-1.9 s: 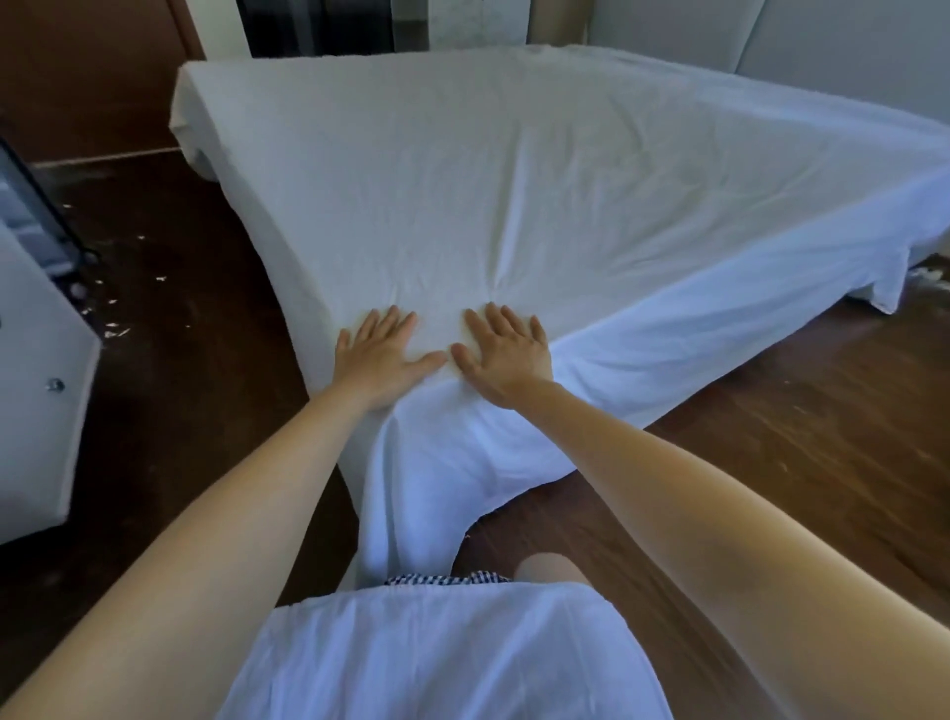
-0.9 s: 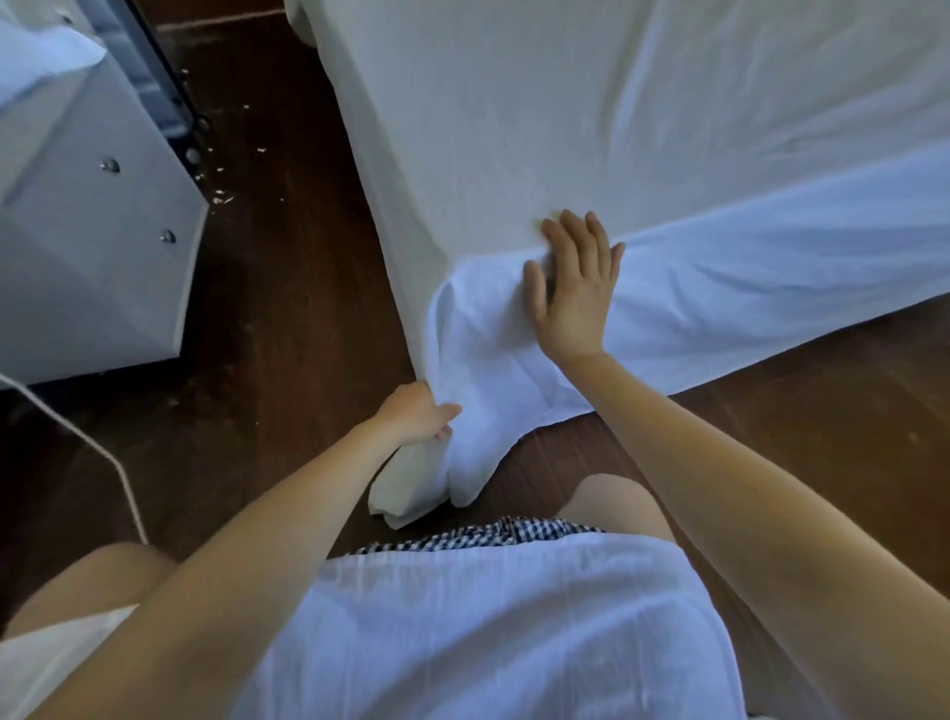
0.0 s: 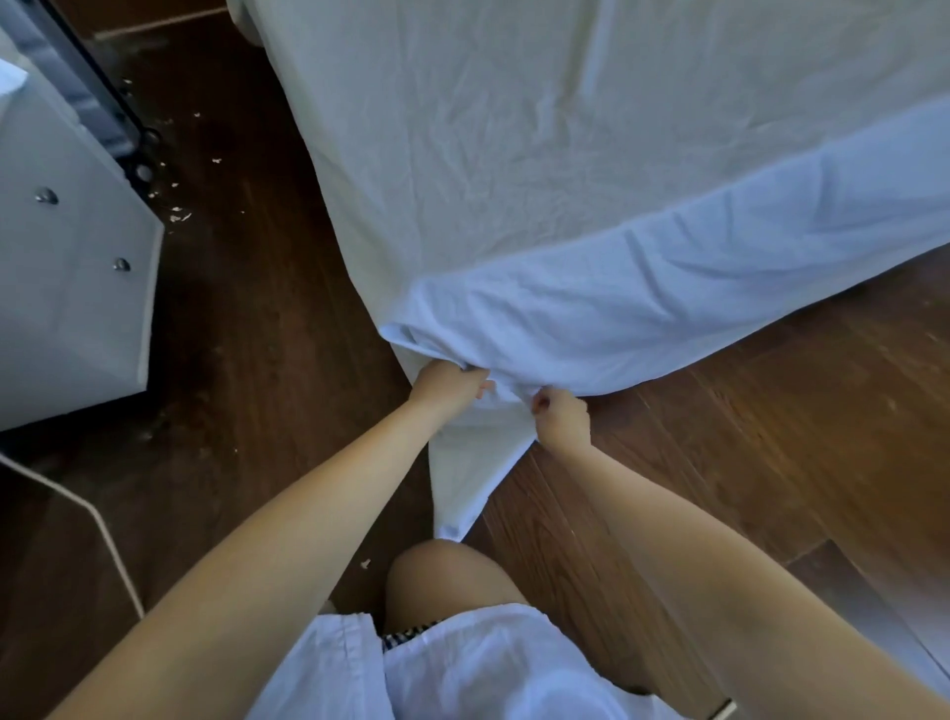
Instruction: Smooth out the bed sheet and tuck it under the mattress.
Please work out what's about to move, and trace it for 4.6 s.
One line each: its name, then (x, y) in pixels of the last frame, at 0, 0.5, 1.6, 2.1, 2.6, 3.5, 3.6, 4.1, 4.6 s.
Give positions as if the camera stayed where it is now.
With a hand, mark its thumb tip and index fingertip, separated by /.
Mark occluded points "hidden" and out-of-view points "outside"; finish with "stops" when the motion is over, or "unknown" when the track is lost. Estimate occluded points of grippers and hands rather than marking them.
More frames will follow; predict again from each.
white bed sheet: (572, 163) (575, 192) (582, 188) (552, 203) (552, 203) (558, 156) (556, 163) (625, 66) (625, 66)
left hand: (490, 361)/(491, 372) (522, 401)/(517, 372) (512, 384)/(506, 396) (501, 392)/(512, 406) (472, 387)/(476, 384) (465, 388)/(472, 363) (463, 374)/(470, 362) (342, 265)/(349, 263) (422, 232)/(420, 201)
right hand: (548, 411)/(532, 412) (500, 444)/(516, 431) (524, 422)/(524, 420) (541, 368)/(544, 367) (543, 354)/(542, 346) (596, 314)/(578, 297) (585, 309)/(569, 303) (621, 286)/(637, 280) (461, 239)/(480, 203)

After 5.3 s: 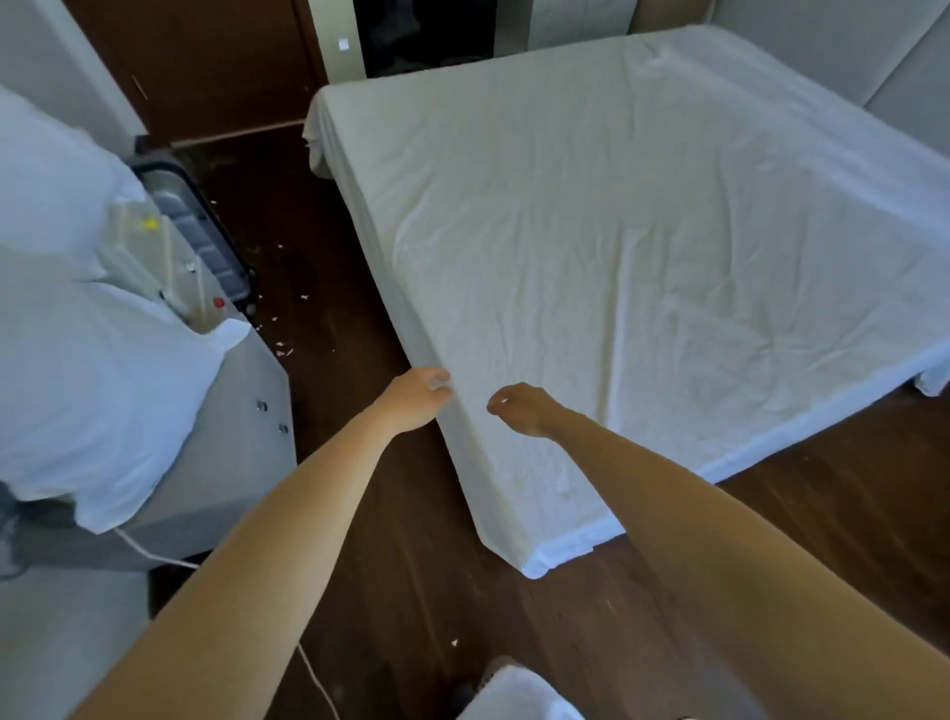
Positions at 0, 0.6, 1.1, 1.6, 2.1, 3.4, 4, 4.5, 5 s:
white bed sheet: (623, 238) (623, 238) (623, 238) (623, 238) (623, 238) (380, 71) (355, 76) (347, 82) (348, 84)
left hand: (451, 388)/(450, 376) (369, 137)/(378, 137) (303, 20)/(311, 23) outside outside (331, 81)/(320, 78) (311, 82)/(315, 90) (326, 85)/(323, 88) (324, 92)/(318, 92)
right hand: (489, 404)/(490, 403) (417, 159)/(419, 173) (354, 45)/(347, 48) (374, 8)/(375, 15) outside (324, 89)/(326, 97) (299, 91)/(295, 98) (326, 99)/(316, 99) (312, 108)/(307, 105)

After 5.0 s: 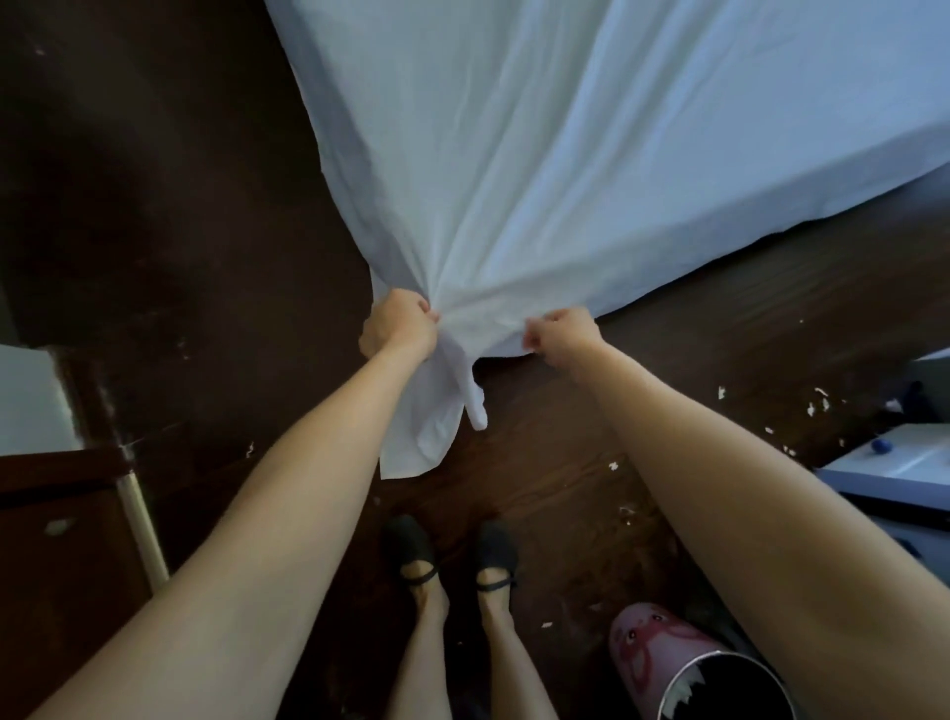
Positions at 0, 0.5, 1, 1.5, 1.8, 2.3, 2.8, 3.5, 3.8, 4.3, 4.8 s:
white bed sheet: (572, 148) outside outside outside outside outside outside outside outside outside outside
left hand: (432, 308)/(431, 327) (481, 35)/(433, 43) unknown
right hand: (526, 328)/(523, 344) (528, 128)/(527, 155) outside outside outside outside outside outside outside outside outside

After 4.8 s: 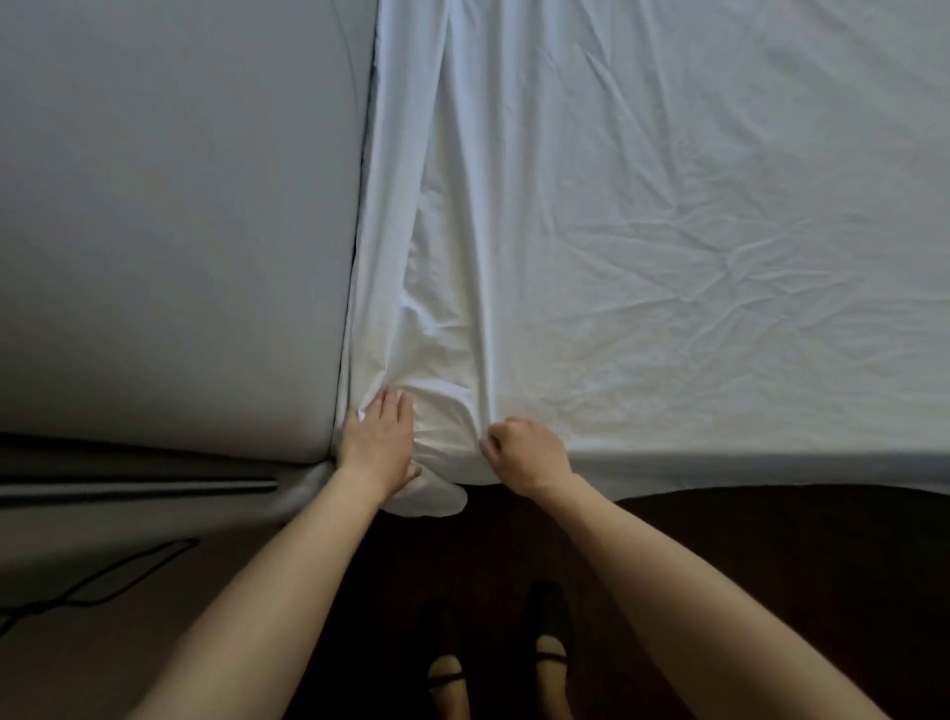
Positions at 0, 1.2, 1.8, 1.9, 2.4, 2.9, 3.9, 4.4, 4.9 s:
white bed sheet: (653, 245) (566, 310) (547, 319) (548, 325) (565, 317) (571, 312) (547, 358) (529, 373) (525, 380)
left hand: (412, 480)/(384, 408) (373, 474)/(349, 507) (360, 512)/(355, 532) (375, 506)/(362, 523) (375, 460)/(360, 436) (350, 429)/(353, 414) (393, 469)/(397, 473) (366, 454)/(394, 439) (372, 450)/(404, 443)
right hand: (484, 434)/(496, 445) (379, 441)/(350, 417) (332, 452)/(335, 448) (326, 452)/(331, 432) (422, 468)/(420, 470) (383, 544)/(376, 544) (501, 448)/(473, 448) (495, 442)/(465, 440) (512, 445)/(489, 449)

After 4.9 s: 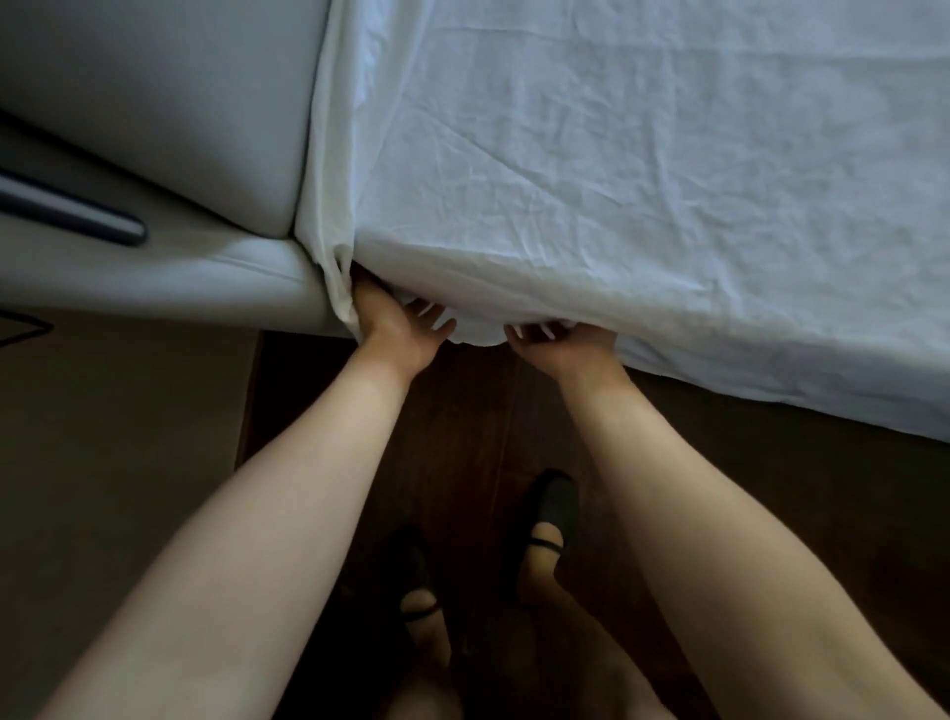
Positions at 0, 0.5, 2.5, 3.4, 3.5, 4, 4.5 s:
white bed sheet: (638, 193) (637, 179) (803, 133) (863, 121) (883, 124) (897, 115) (846, 62)
left hand: (375, 256)/(425, 259) (396, 237)/(452, 217) (394, 252)/(437, 245) (395, 252)/(445, 250) (394, 258)/(446, 267) (375, 255)/(420, 224) (392, 269)/(443, 276)
right hand: (582, 296)/(544, 297) (606, 278)/(524, 259) (517, 274)/(546, 282) (513, 275)/(533, 287) (511, 273)/(533, 282) (582, 284)/(547, 259) (489, 309)/(515, 279)

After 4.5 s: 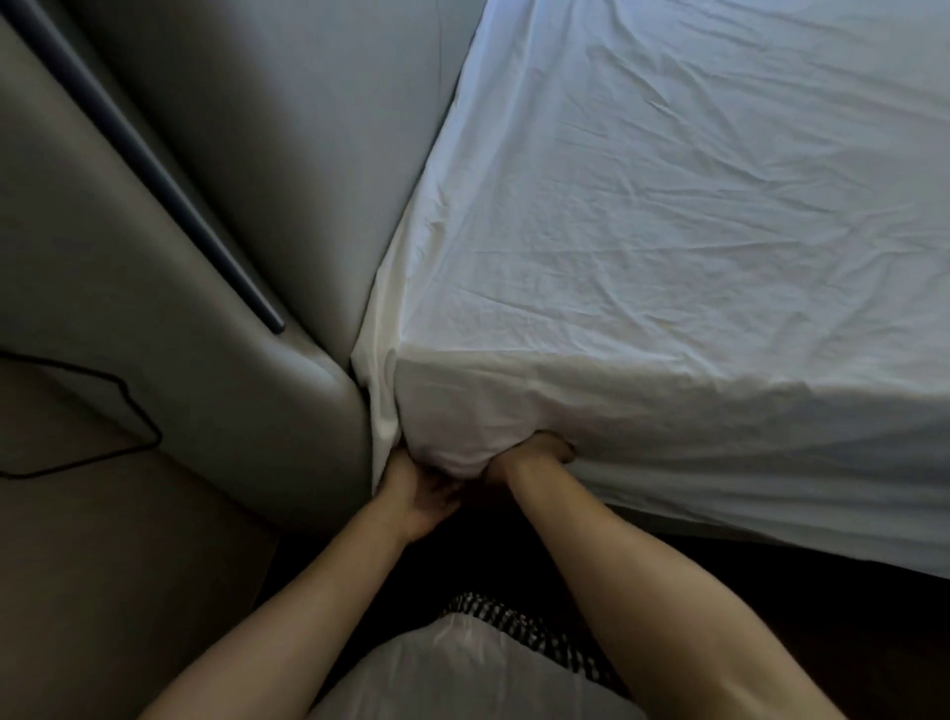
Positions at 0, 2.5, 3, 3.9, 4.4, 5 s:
white bed sheet: (690, 260) (695, 298) (779, 322) (847, 192) stops
left hand: (418, 436)/(460, 444) (439, 487)/(455, 478) (487, 371)/(492, 358) (571, 148)/(528, 138) outside outside
right hand: (505, 472)/(524, 450) (522, 455)/(510, 454) (462, 473)/(452, 508) (663, 232)/(635, 220) outside outside

